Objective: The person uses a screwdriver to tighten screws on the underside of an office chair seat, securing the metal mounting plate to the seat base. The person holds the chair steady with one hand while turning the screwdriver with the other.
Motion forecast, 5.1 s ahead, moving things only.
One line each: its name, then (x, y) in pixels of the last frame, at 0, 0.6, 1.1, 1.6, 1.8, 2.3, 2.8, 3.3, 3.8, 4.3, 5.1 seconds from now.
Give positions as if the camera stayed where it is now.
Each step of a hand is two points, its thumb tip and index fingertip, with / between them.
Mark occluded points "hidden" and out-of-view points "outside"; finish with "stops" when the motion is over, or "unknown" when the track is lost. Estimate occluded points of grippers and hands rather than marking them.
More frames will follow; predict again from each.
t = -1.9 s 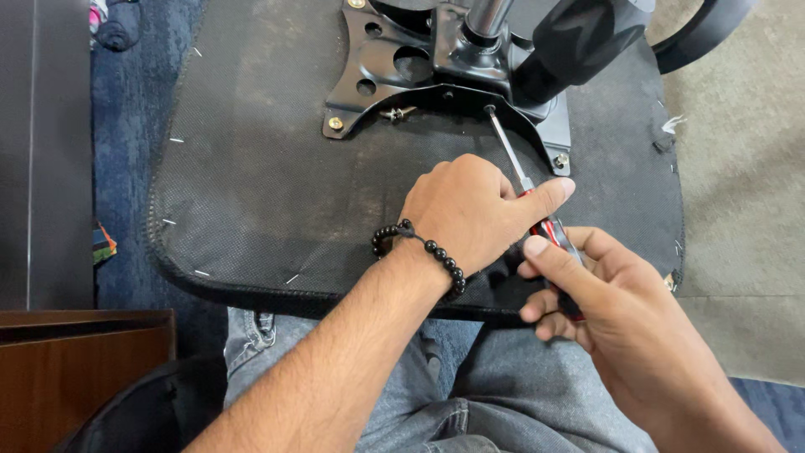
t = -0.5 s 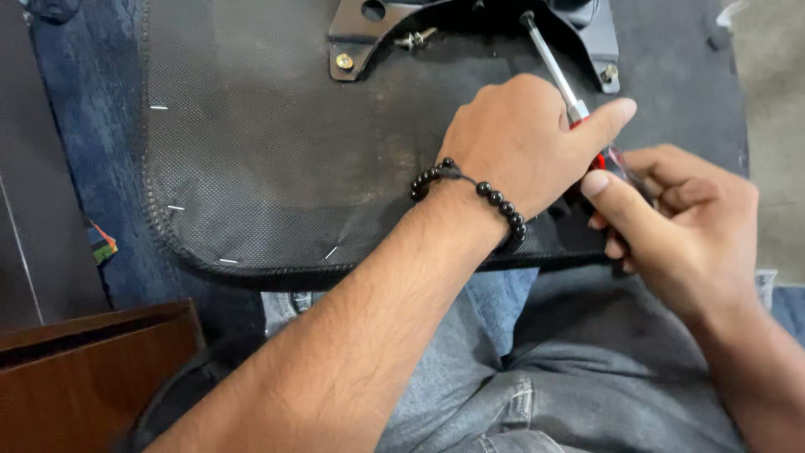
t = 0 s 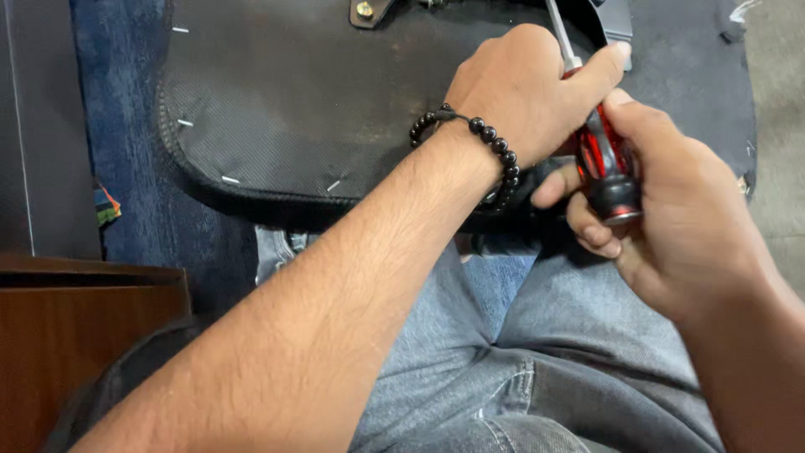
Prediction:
left hand: (623, 55)/(560, 117) (632, 71)/(544, 138) (612, 74)/(535, 142) (618, 76)/(541, 151) (619, 69)/(534, 152) (618, 77)/(550, 149) (634, 83)/(569, 156) (632, 76)/(557, 161) (621, 70)/(550, 157) (629, 68)/(545, 153) (637, 76)/(561, 153)
right hand: (622, 94)/(564, 137) (630, 120)/(583, 157) (617, 131)/(581, 173) (617, 133)/(583, 176) (628, 114)/(618, 128) (627, 105)/(582, 148) (621, 121)/(604, 151) (644, 114)/(625, 146) (629, 139)/(599, 180) (659, 129)/(613, 176) (662, 117)/(602, 136)

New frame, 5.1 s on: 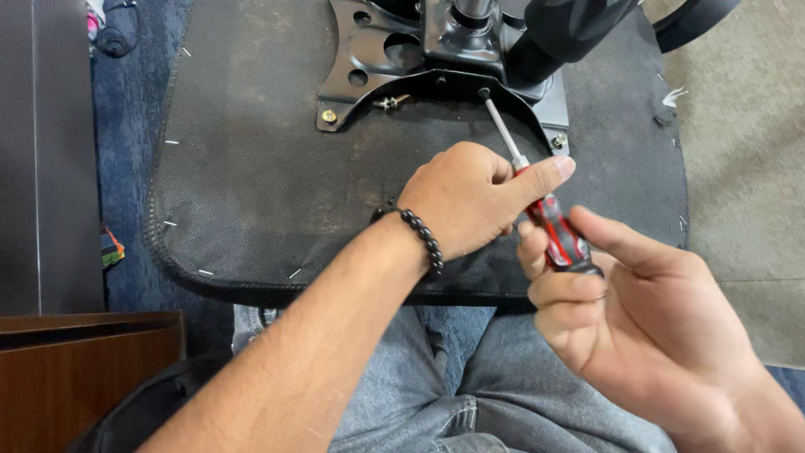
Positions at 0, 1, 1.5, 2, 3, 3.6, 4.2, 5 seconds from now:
red and black screwdriver: (538, 203) (532, 212) (523, 211) (531, 204) (534, 201) (530, 199) (534, 210) (538, 201)
left hand: (565, 172)/(508, 228) (566, 175)/(502, 226) (547, 154)/(499, 214) (549, 142)/(503, 219) (555, 156)/(508, 228) (550, 150)/(497, 222) (554, 169)/(498, 230) (558, 162)/(488, 229)
right hand: (584, 212)/(530, 226) (555, 224)/(523, 263) (529, 231)/(521, 264) (571, 199)/(524, 243) (546, 220)/(519, 234) (569, 182)/(501, 234) (574, 211)/(537, 247) (566, 221)/(545, 248)

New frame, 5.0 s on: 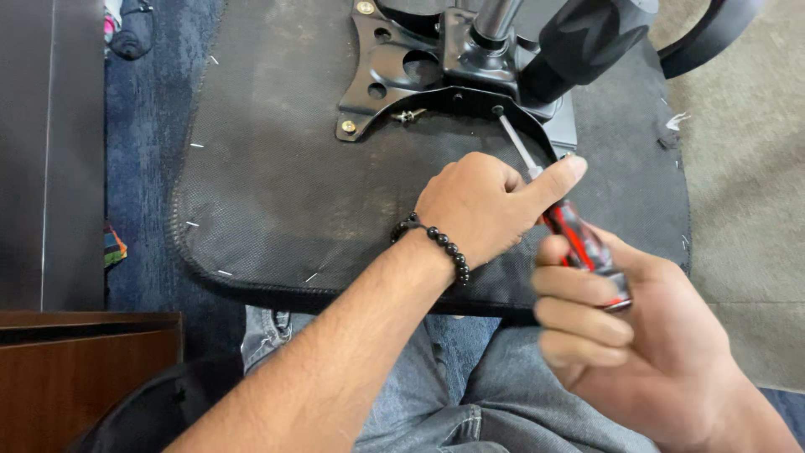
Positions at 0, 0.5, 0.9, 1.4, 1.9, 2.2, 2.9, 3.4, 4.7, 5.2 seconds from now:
red and black screwdriver: (556, 211) (561, 211) (564, 214) (557, 214) (550, 214) (546, 222) (541, 219) (545, 221) (550, 222) (554, 219)
left hand: (576, 175)/(504, 237) (577, 181)/(510, 239) (581, 181)/(501, 237) (581, 177)/(507, 234) (575, 182)/(499, 237) (571, 180)/(516, 236) (566, 172)/(513, 234) (571, 179)/(508, 231) (571, 193)/(498, 246) (569, 180)/(506, 242)
right hand: (583, 232)/(564, 257) (596, 235)/(562, 252) (598, 225)/(568, 247) (586, 221)/(555, 237) (582, 223)/(541, 242) (591, 224)/(520, 252) (558, 242)/(541, 265) (540, 251)/(545, 278) (589, 230)/(539, 279) (589, 221)/(536, 264)

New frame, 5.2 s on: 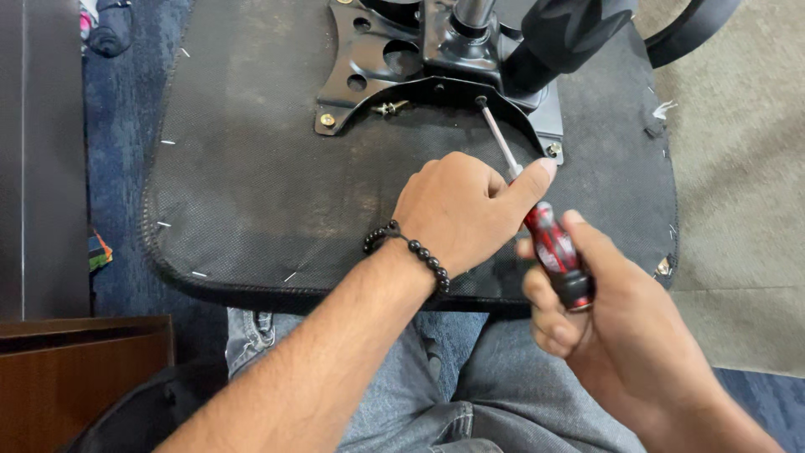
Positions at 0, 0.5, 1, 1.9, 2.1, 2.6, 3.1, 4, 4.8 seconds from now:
red and black screwdriver: (536, 211) (532, 210) (531, 211) (521, 219) (521, 217) (520, 219) stops
left hand: (550, 172)/(489, 236) (553, 175)/(505, 238) (547, 169)/(500, 231) (540, 172)/(485, 228) (540, 177)/(487, 228) (541, 178)/(491, 225) (541, 173)/(491, 224) (548, 174)/(493, 227) (544, 177)/(488, 231)
right hand: (571, 213)/(518, 257) (559, 218)/(509, 252) (554, 202)/(518, 237) (543, 245)/(501, 257) (542, 242)/(517, 264) (527, 249)/(511, 268) (525, 247)/(509, 277) (530, 239)/(516, 272) (549, 229)/(500, 257)

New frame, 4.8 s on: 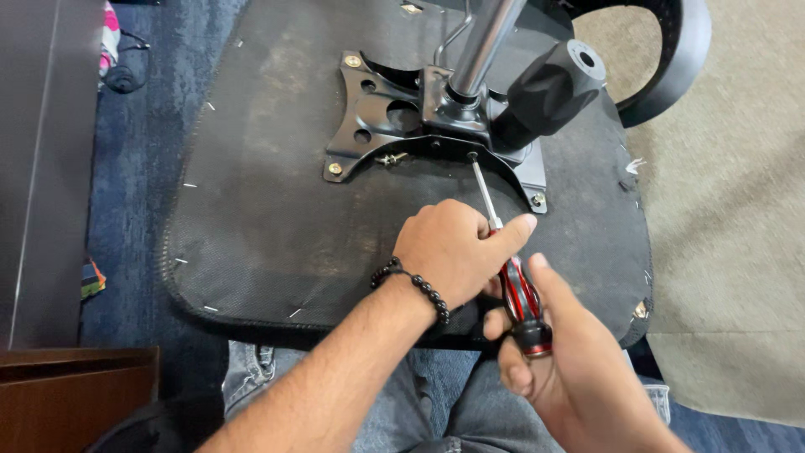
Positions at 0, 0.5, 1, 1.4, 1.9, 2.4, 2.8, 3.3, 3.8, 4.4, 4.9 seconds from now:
right hand: (539, 269)/(494, 294) (544, 278)/(503, 306) (527, 277)/(504, 305) (533, 268)/(503, 297) (535, 272)/(506, 302) (535, 263)/(499, 292) (527, 276)/(503, 316) (542, 279)/(517, 316) (531, 272)/(508, 310) (533, 264)/(507, 295) (514, 283)/(514, 294)

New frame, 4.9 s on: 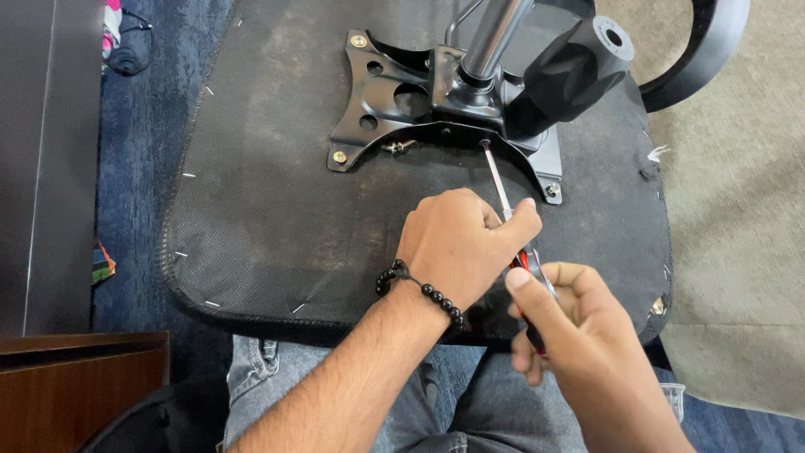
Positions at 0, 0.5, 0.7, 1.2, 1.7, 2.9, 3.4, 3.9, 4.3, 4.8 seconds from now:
red and black screwdriver: (521, 254) (526, 257) (524, 256) (525, 259) (531, 251) (548, 243) (526, 248) (528, 249) (533, 241) (524, 253)
left hand: (538, 210)/(492, 264) (549, 221)/(502, 269) (544, 225)/(496, 268) (545, 222)/(502, 267) (553, 212)/(505, 266) (554, 199)/(526, 275) (534, 219)/(551, 263) (531, 191)/(542, 235) (524, 193)/(544, 246) (520, 197)/(542, 239)
right hand: (522, 277)/(523, 289) (546, 254)/(507, 300) (540, 285)/(523, 300) (549, 263)/(513, 312) (560, 247)/(508, 279) (580, 236)/(546, 260) (562, 239)/(515, 281) (564, 236)/(519, 278) (554, 232)/(535, 261) (533, 263)/(515, 262)

